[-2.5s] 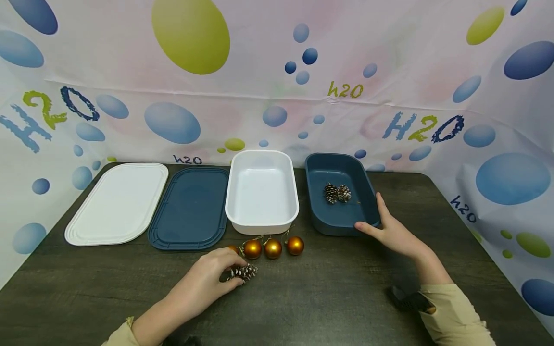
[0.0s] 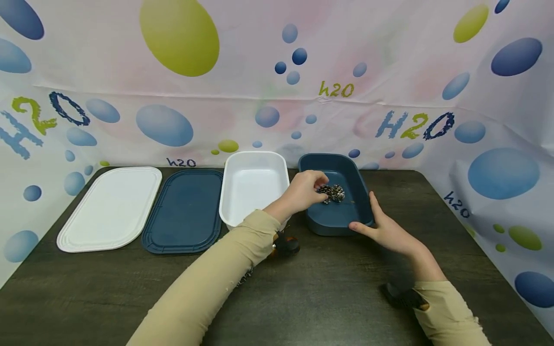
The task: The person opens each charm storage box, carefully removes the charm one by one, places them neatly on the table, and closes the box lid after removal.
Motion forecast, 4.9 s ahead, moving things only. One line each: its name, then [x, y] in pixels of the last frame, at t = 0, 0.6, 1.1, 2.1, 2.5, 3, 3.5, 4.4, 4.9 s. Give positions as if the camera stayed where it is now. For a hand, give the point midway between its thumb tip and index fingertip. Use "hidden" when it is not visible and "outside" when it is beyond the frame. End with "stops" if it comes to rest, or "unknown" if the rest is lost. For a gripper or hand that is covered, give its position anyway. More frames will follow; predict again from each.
white-tipped pine cone: [326, 193] [327, 193] [327, 196] [331, 206] [333, 198] [335, 194] [316, 205] [272, 257] [271, 268]
left hand: [328, 190] [330, 191] [328, 195] [327, 206] [334, 198] [334, 195] [314, 208] [272, 260] [270, 272]

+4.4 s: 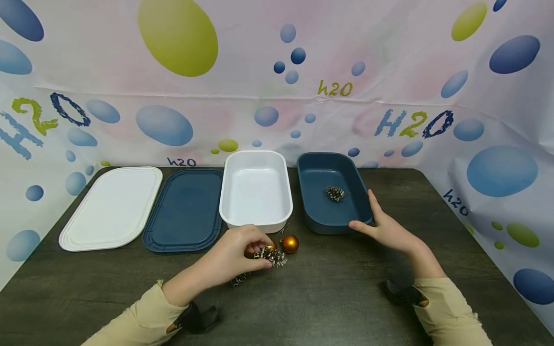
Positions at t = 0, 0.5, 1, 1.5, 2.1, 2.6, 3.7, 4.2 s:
white-tipped pine cone: [272, 256] [270, 266] stops
left hand: [271, 258] [269, 270] [269, 272] [268, 271] [267, 259] [287, 219] [335, 191] [338, 190]

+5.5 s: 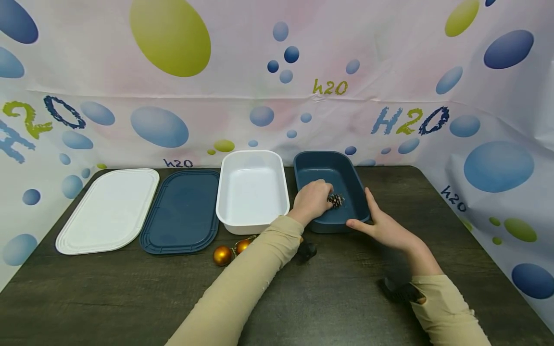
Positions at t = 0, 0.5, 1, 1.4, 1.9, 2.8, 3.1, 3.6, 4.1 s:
white-tipped pine cone: [334, 200] [335, 200] [337, 196] [342, 191] [343, 189] [307, 246] [302, 258] [298, 261] [296, 261]
left hand: [333, 200] [334, 201] [335, 198] [338, 194] [337, 193] [303, 249] [299, 260] [296, 264] [294, 264]

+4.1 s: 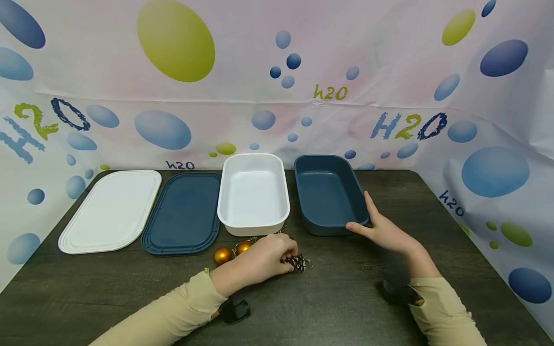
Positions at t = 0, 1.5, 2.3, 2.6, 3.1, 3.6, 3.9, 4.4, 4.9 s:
white box lid: [112, 210] [112, 210] [112, 210] [111, 210] [110, 210] [116, 203] [140, 193] [150, 179] [161, 170]
left hand: [294, 266] [210, 237] [124, 250] [124, 249] [123, 245] [117, 228] [120, 218] [116, 209] [118, 207]

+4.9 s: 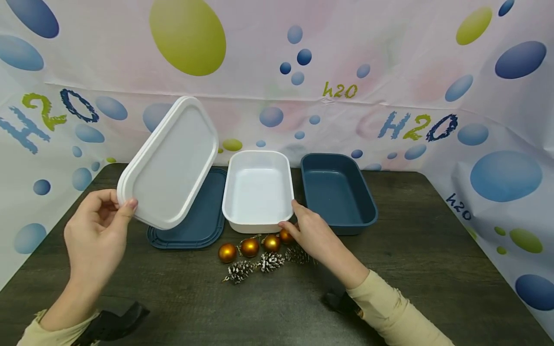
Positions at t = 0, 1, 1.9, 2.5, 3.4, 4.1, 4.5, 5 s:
white box lid: [171, 163] [207, 165] [237, 169] [241, 173] [240, 179] [247, 176] [252, 170] [256, 173]
left hand: [126, 200] [154, 204] [190, 209] [196, 193] [204, 179] [206, 169] [211, 166] [219, 169]
right hand: [285, 212] [271, 207] [264, 213] [275, 209] [283, 193] [281, 198] [284, 190] [286, 188]

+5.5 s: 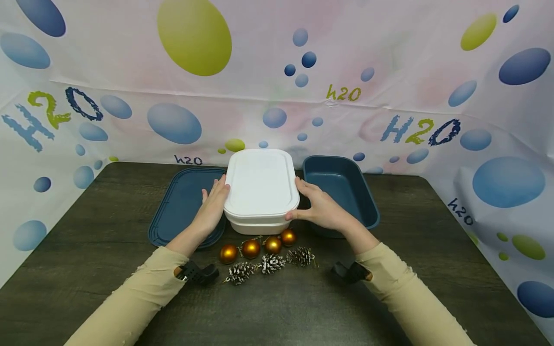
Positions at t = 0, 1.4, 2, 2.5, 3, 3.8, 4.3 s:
right hand: [290, 196] [287, 205] [287, 207] [293, 203] [333, 202] [378, 218] [370, 221]

